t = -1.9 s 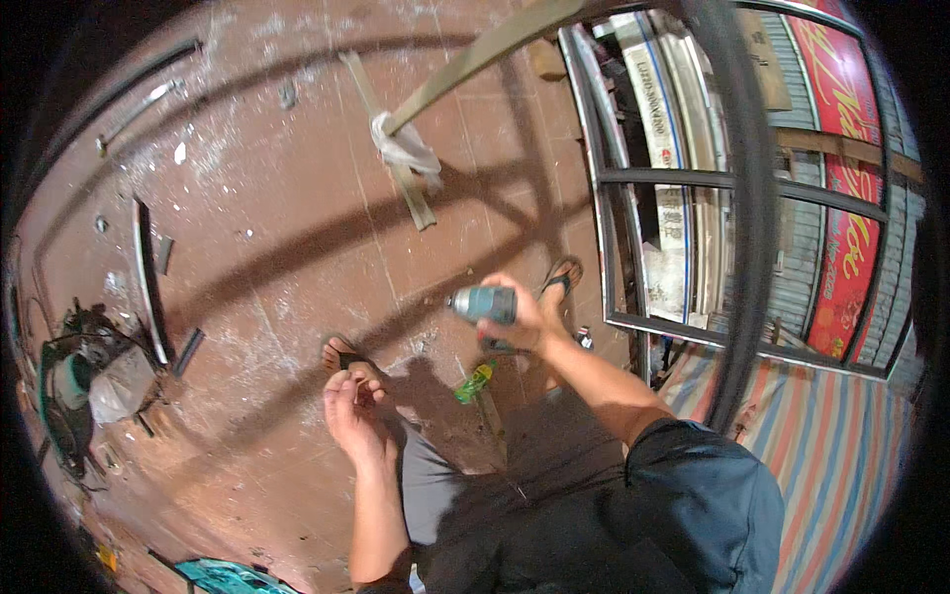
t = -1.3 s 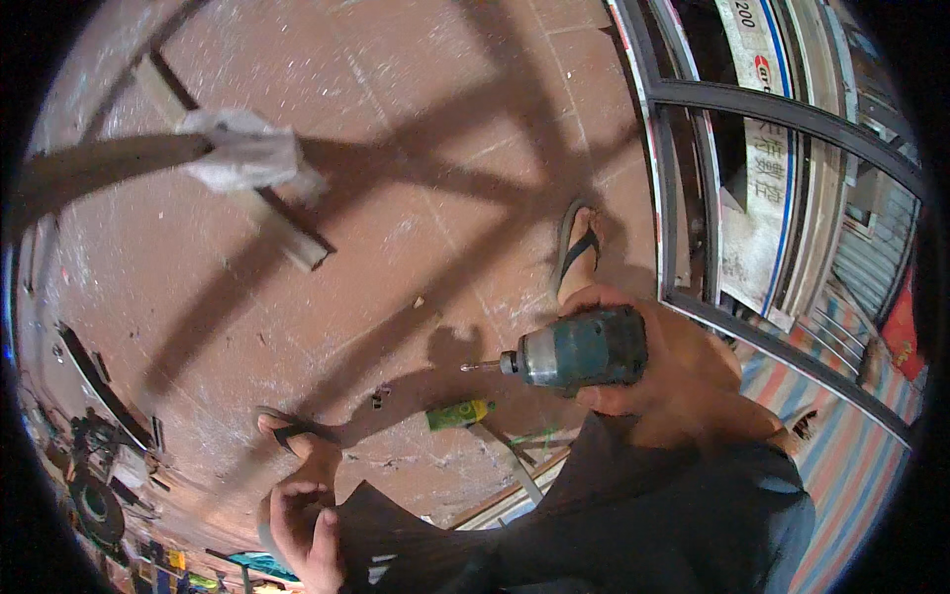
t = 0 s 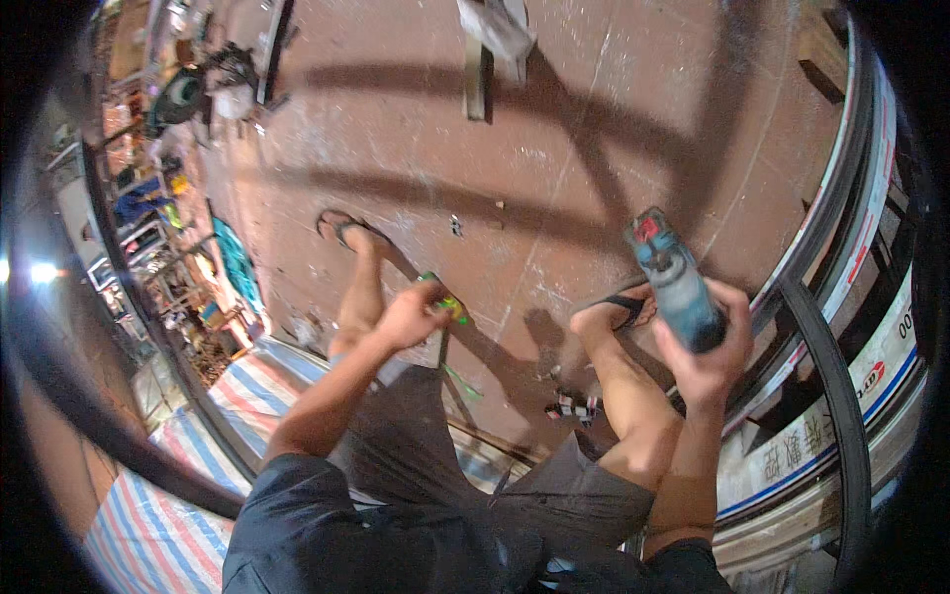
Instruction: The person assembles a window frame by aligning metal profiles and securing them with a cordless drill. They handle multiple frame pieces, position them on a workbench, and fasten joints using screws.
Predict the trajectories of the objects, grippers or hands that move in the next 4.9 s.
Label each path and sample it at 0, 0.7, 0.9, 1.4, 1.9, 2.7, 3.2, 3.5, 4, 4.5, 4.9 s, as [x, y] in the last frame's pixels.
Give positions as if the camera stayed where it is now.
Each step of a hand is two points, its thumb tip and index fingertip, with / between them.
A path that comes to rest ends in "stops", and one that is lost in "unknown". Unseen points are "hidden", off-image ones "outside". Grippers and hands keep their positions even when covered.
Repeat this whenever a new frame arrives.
teal cordless drill: [675, 285] [388, 115] [366, 66] [356, 58] [357, 68] stops
dark grey aluminium profile bar: hidden hidden hidden hidden [96, 233] [96, 233] [103, 207] [97, 200] [78, 221] [62, 212] [64, 210]
left hand: [450, 315]/[444, 297] [273, 298]/[281, 265] [274, 282]/[277, 256] [282, 202]/[291, 195] [215, 246]/[221, 240] [111, 251]/[111, 253] [124, 248]/[120, 244] [123, 247]/[119, 246] [103, 267]/[99, 269] [97, 277]/[87, 277] [109, 296]/[104, 283]
right hand: [659, 324]/[703, 283] [387, 131]/[396, 105] [364, 82]/[376, 56] [351, 77]/[368, 43] [193, 187]/[209, 159] [122, 126]/[126, 116] [132, 191]/[139, 176] [126, 209]/[131, 193] [73, 211]/[85, 194] [55, 192]/[59, 190] [57, 175]/[64, 171]

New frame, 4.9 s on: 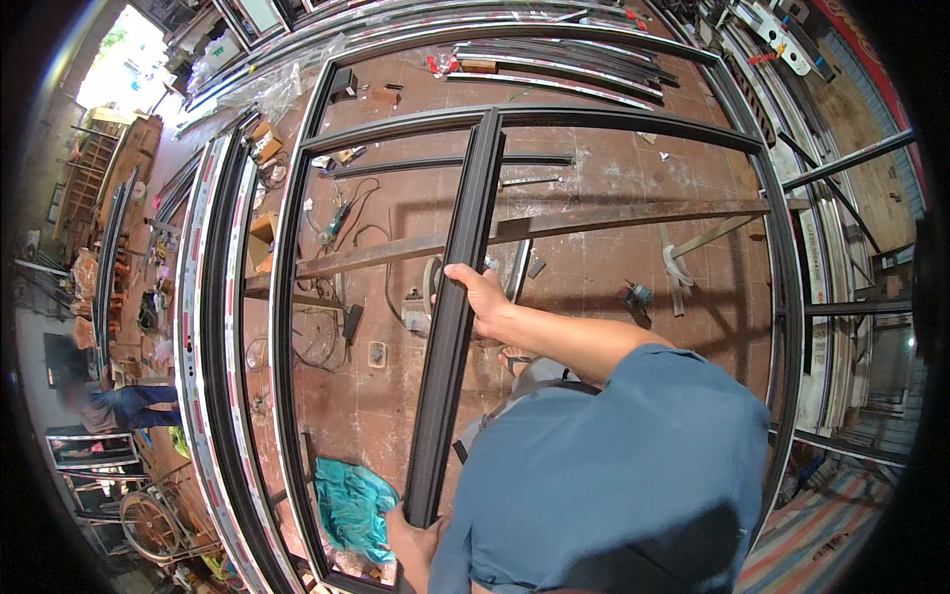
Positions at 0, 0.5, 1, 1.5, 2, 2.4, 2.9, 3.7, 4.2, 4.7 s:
dark grey aluminium profile bar: [448, 339] [541, 359] [562, 325] [554, 272] [553, 255] [560, 254] [555, 255] [557, 256] [566, 221] [564, 212]
left hand: [442, 517]/[403, 505] [549, 506]/[518, 504] [569, 493]/[539, 491] [561, 461]/[533, 463] [561, 461]/[529, 464] [571, 464]/[541, 467] [566, 460]/[540, 464] [571, 453]/[542, 457] [572, 236]/[534, 227] [575, 179]/[552, 181]
right hand: [449, 269]/[450, 275] [523, 316]/[538, 297] [546, 244]/[561, 235] [540, 186]/[550, 187] [541, 183]/[551, 186] [549, 181]/[558, 181] [547, 180]/[554, 181] [548, 179]/[555, 180] [567, 101]/[572, 108] [513, 109]/[518, 130]

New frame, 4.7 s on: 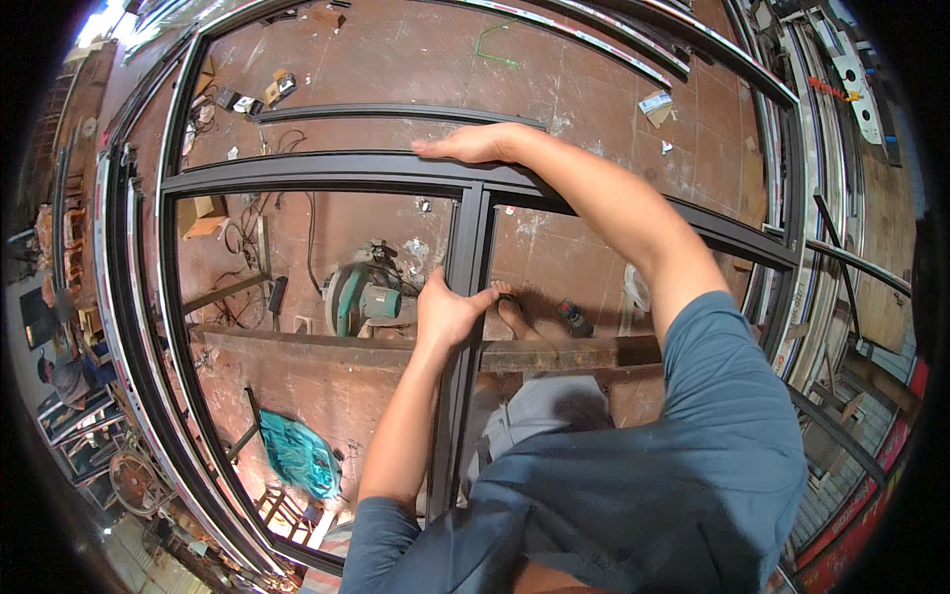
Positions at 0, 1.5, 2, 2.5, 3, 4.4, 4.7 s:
dark grey aluminium profile bar: [460, 339] [463, 355] [461, 360] [463, 362] [462, 361] [455, 389] [453, 389]
left hand: [489, 294]/[459, 278] [484, 301]/[465, 278] [478, 300]/[461, 277] [480, 303]/[461, 280] [481, 298]/[462, 280] [465, 444]/[419, 434] [463, 440]/[418, 429]
right hand: [411, 154]/[431, 162] [487, 201]/[481, 157] [486, 202]/[484, 161] [491, 212]/[476, 156] [504, 231]/[462, 151] [451, 203]/[455, 199] [441, 196]/[445, 192]

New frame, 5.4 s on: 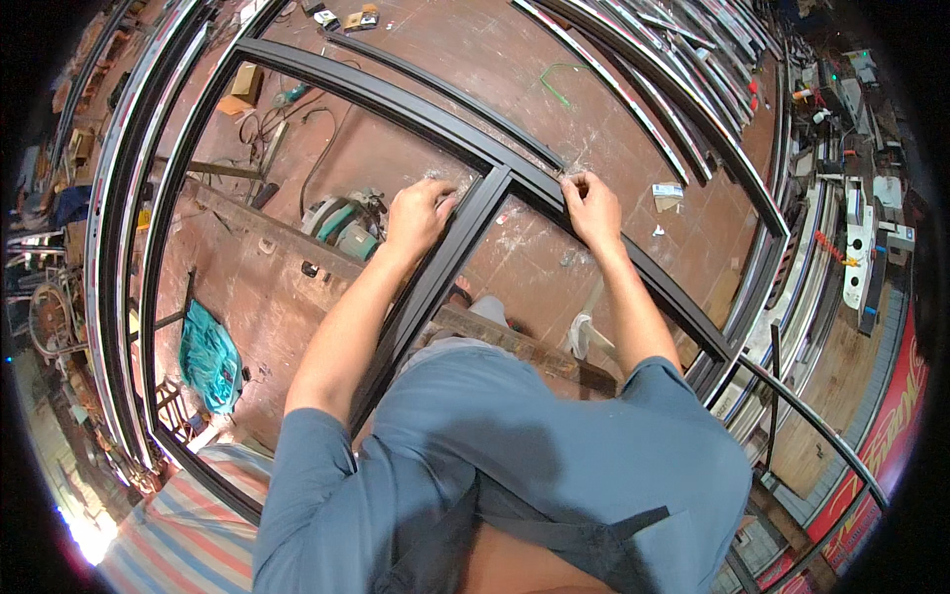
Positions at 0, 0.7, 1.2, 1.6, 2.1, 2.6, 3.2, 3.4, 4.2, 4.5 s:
dark grey aluminium profile bar: [420, 301] [420, 301] [420, 301] [420, 301] [420, 301] [420, 301] [302, 487] [298, 490] [311, 478] [292, 473]
left hand: [451, 202]/[449, 191] [474, 179]/[478, 176] [463, 181]/[467, 177] [453, 170]/[450, 162] [347, 310]/[338, 317] [352, 451]/[345, 453] [372, 543]/[373, 547] [360, 561]/[361, 566] [302, 534]/[297, 537] [300, 534]/[296, 536]
right hand: [564, 182]/[572, 183] [565, 187]/[571, 190] [564, 185]/[570, 188] [566, 183]/[576, 182] [572, 167]/[587, 168] [328, 202]/[327, 181] [320, 512]/[299, 502] [309, 516]/[284, 510] [301, 520]/[281, 507] [285, 511]/[267, 499]

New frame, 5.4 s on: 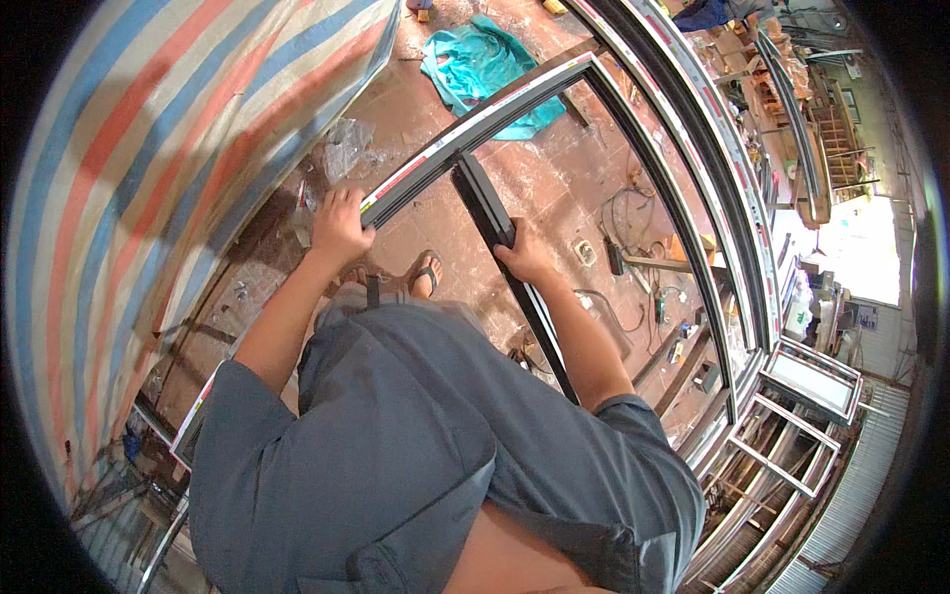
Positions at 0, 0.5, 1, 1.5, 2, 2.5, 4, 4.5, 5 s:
dark grey aluminium profile bar: [521, 282] [524, 286] [529, 285] [529, 284] [510, 292] [540, 353] [498, 314] [508, 293] [524, 294]
left hand: [368, 225]/[358, 197] [395, 204]/[381, 185] [398, 203]/[383, 189] [399, 203]/[386, 188] [395, 202]/[376, 185] [384, 186]/[364, 173] [378, 214]/[357, 207] [376, 215]/[357, 207] [382, 215]/[368, 206]
right hand: [498, 247]/[514, 219] [501, 248]/[517, 222] [505, 246]/[521, 220] [505, 247]/[523, 221] [486, 253]/[504, 228] [475, 241]/[496, 219] [475, 259]/[494, 235] [488, 254]/[506, 227] [495, 254]/[512, 228]

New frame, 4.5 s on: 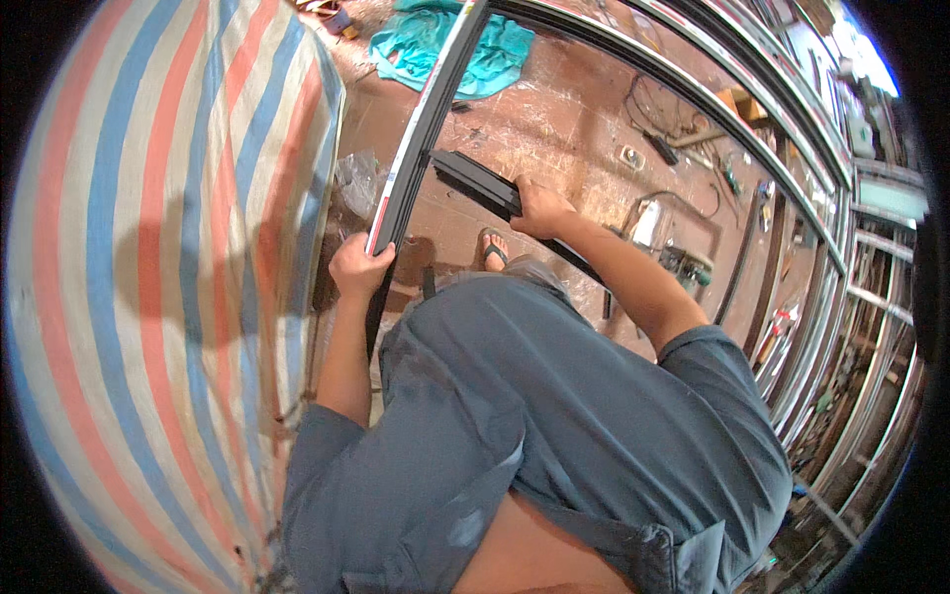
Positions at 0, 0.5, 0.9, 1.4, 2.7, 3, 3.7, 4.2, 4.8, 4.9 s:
dark grey aluminium profile bar: [561, 244] [568, 243] [562, 242] [562, 246] [506, 240] [494, 246] [489, 261] [488, 281] [504, 307] [509, 308]
left hand: [391, 244]/[372, 247] [397, 241]/[382, 239] [397, 242]/[382, 238] [399, 241]/[385, 236] [392, 231]/[381, 237] [383, 219]/[382, 235] [388, 210]/[390, 227] [391, 207]/[396, 222] [389, 264]/[375, 266] [391, 298]/[370, 295]
right hand: [515, 222]/[521, 187] [523, 219]/[528, 183] [518, 224]/[523, 187] [519, 226]/[524, 190] [506, 253]/[510, 214] [503, 262]/[504, 224] [499, 278]/[496, 240] [495, 294]/[488, 255] [448, 295]/[461, 252] [438, 288]/[452, 249]

